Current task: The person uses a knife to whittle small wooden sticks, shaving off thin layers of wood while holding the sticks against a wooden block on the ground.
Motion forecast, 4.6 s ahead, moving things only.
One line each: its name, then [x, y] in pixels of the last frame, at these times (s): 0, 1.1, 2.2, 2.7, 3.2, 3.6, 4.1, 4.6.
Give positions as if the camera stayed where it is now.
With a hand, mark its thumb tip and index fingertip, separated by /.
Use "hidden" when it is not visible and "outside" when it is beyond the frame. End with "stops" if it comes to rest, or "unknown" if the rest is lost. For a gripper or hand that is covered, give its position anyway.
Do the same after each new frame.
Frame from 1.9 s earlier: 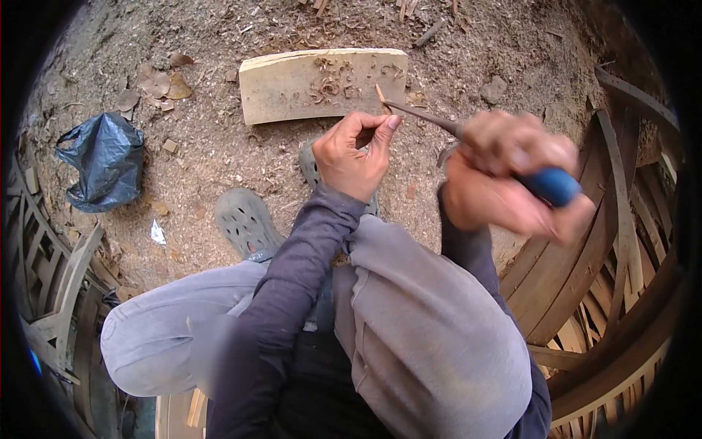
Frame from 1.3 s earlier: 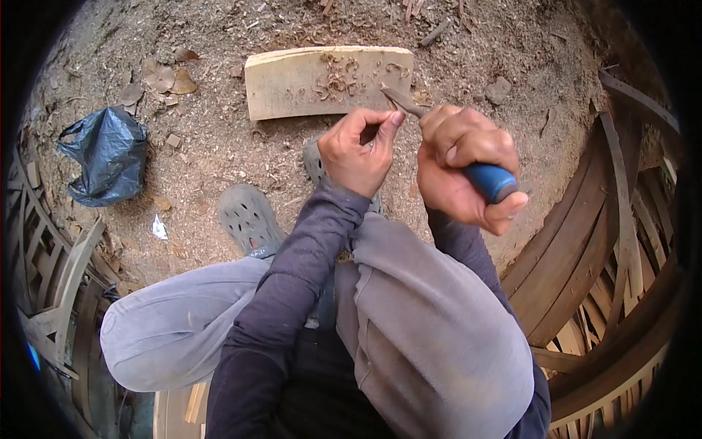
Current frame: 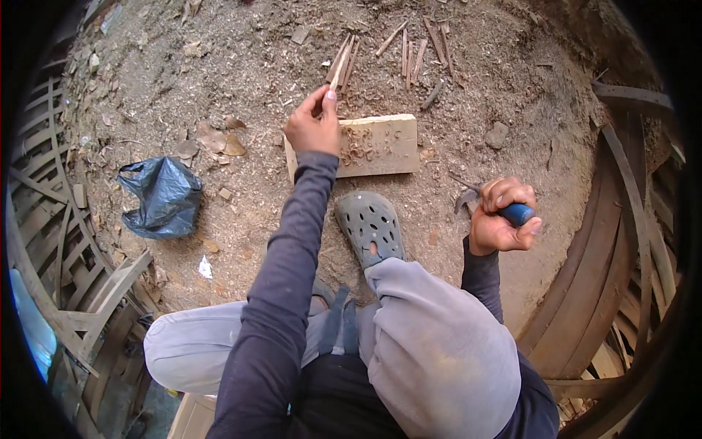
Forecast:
blue-handled carving knife: [494, 202] [506, 210] [600, 337] [538, 353] [556, 232] [527, 221] [492, 191] [429, 186]
thin pointed wooden stick: [340, 68] [387, 44] [387, 44] [387, 44] [387, 44] [387, 44] [387, 44] hidden
thin reddish wooden stick: hidden hidden [359, 77] [328, 97] [396, 166] [383, 169] [392, 170] [395, 169]
left hand: [333, 89]/[321, 83] [377, 46]/[373, 37] [347, 95]/[348, 106] [302, 133]/[309, 143] [373, 166]/[359, 179] [380, 184]/[369, 184] [400, 189]/[390, 183] [407, 184]/[399, 180]
right hand: [541, 220]/[499, 200] [537, 220]/[502, 209] outside [484, 428]/[471, 413] [559, 246]/[531, 210] [547, 237]/[512, 199] [564, 251]/[506, 198] [489, 208]/[432, 189]

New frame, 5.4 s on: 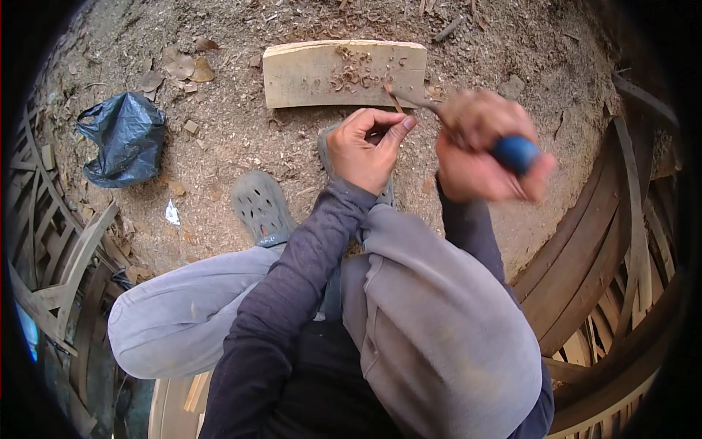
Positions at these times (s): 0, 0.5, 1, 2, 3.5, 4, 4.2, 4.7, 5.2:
blue-handled carving knife: [469, 126] [448, 111] [503, 147] [456, 124] [444, 128] [481, 138] [471, 132] [492, 138] [457, 132]
right hand: [558, 172]/[483, 140] [530, 139]/[448, 108] [600, 225]/[526, 181] [535, 159]/[451, 122] [523, 158]/[447, 130] [579, 186]/[489, 157] [548, 158]/[464, 127] [594, 206]/[511, 161] [546, 168]/[458, 141]

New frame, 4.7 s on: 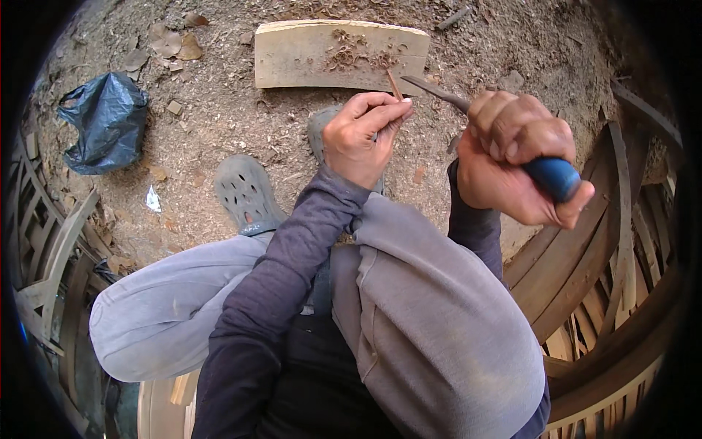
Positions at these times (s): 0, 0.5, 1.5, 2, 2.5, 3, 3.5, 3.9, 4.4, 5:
blue-handled carving knife: [499, 132] [463, 122] [492, 131] [475, 120] [463, 118] [499, 128] [484, 140] [501, 146] [468, 124] [464, 128]
left hand: [407, 112]/[407, 101] [405, 112]/[408, 100] [404, 111]/[404, 100] [410, 114]/[414, 102] [411, 119]/[416, 108] [408, 118]/[416, 103] [408, 120]/[416, 106] [408, 117]/[413, 107] [410, 111]/[412, 100] [393, 116]/[396, 107]
right hand: [598, 209]/[518, 157] [554, 167]/[463, 132] [588, 206]/[506, 155] [574, 187]/[482, 143] [554, 163]/[462, 131] [594, 202]/[514, 151] [577, 198]/[488, 155] [595, 214]/[517, 157] [550, 192]/[473, 134] [531, 193]/[462, 135]

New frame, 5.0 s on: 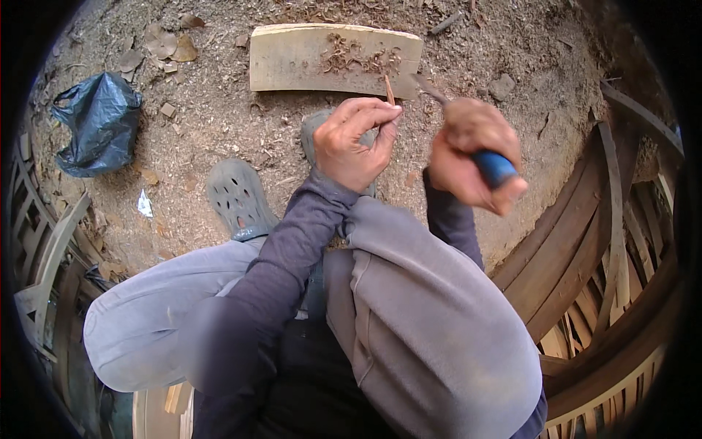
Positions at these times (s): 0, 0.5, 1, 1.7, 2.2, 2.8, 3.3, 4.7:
blue-handled carving knife: [466, 130] [510, 153] [495, 130] [515, 130] [536, 142] [544, 151] [566, 160] [539, 134]
thin reddish wooden stick: [389, 92] [398, 84] [420, 86] [394, 76] [425, 82] [409, 85] [411, 80] [419, 80]
left hand: [393, 118]/[396, 109] [348, 90]/[346, 83] [360, 85]/[363, 81] [384, 102]/[384, 91] [406, 102]/[398, 94] [411, 112]/[402, 104] [420, 103]/[413, 97] [424, 97]/[420, 95]
right hand: [531, 194]/[464, 136] [573, 222]/[510, 161] [485, 86]/[492, 63] [528, 80]/[522, 65] [620, 228]/[580, 100] [618, 264]/[582, 155] [653, 261]/[606, 203] [621, 255]/[568, 150]

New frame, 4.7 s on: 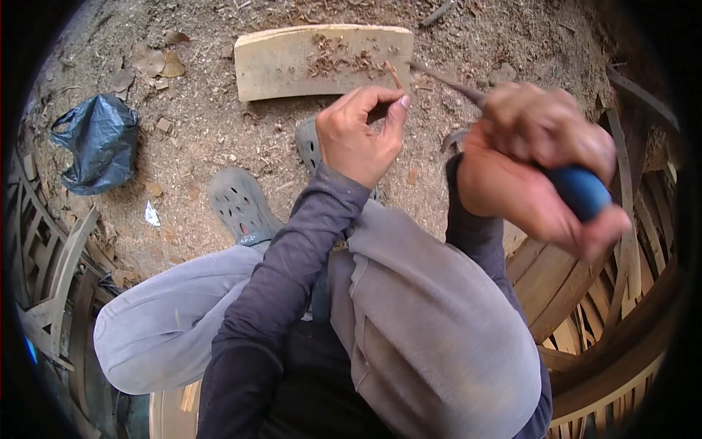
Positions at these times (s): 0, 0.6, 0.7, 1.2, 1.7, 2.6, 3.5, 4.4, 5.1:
blue-handled carving knife: [521, 134] [501, 147] [501, 155] [490, 145] [533, 163] [497, 131] [523, 145] [527, 154] [501, 142]
thin reddish wooden stick: [397, 81] [393, 80] [388, 81] [389, 79] [391, 81] [393, 79] [373, 73] [377, 79] [383, 78]
left hand: [404, 98]/[399, 96] [397, 103]/[390, 104] [395, 97]/[386, 95] [398, 101]/[390, 95] [398, 107]/[397, 96] [401, 103]/[393, 97] [387, 100]/[381, 92] [380, 108]/[378, 98] [387, 96]/[377, 98]
right hand: [616, 264]/[553, 151] [586, 264]/[518, 168] [597, 279]/[524, 194] [585, 255]/[510, 172] [634, 285]/[572, 218] [604, 220]/[526, 154] [629, 251]/[566, 179] [632, 261]/[570, 193] [602, 234]/[534, 165]

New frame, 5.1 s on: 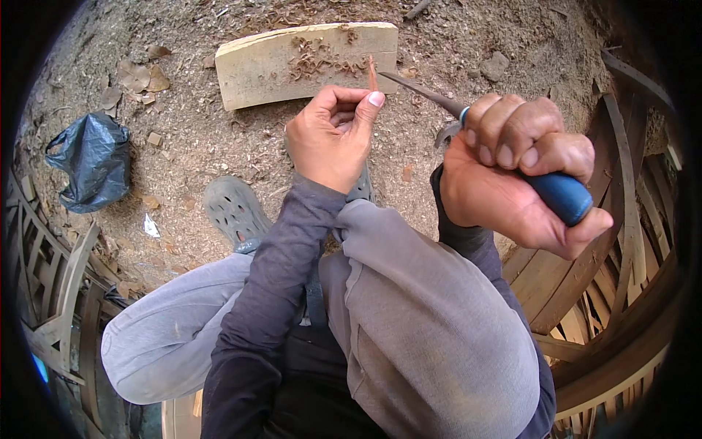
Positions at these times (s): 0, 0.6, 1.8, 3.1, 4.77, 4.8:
blue-handled carving knife: [496, 139] [440, 107] [513, 156] [515, 152] [477, 167] [506, 173]
left hand: [376, 94]/[367, 96] [374, 90]/[369, 92] [389, 103]/[385, 93] [385, 97]/[380, 89] [387, 96]/[385, 86] [389, 97]/[388, 86]
right hand: [607, 237]/[532, 164] [542, 193]/[450, 107] [630, 274]/[558, 199] [621, 300]/[557, 207] [600, 316]/[517, 227] [607, 328]/[532, 245]

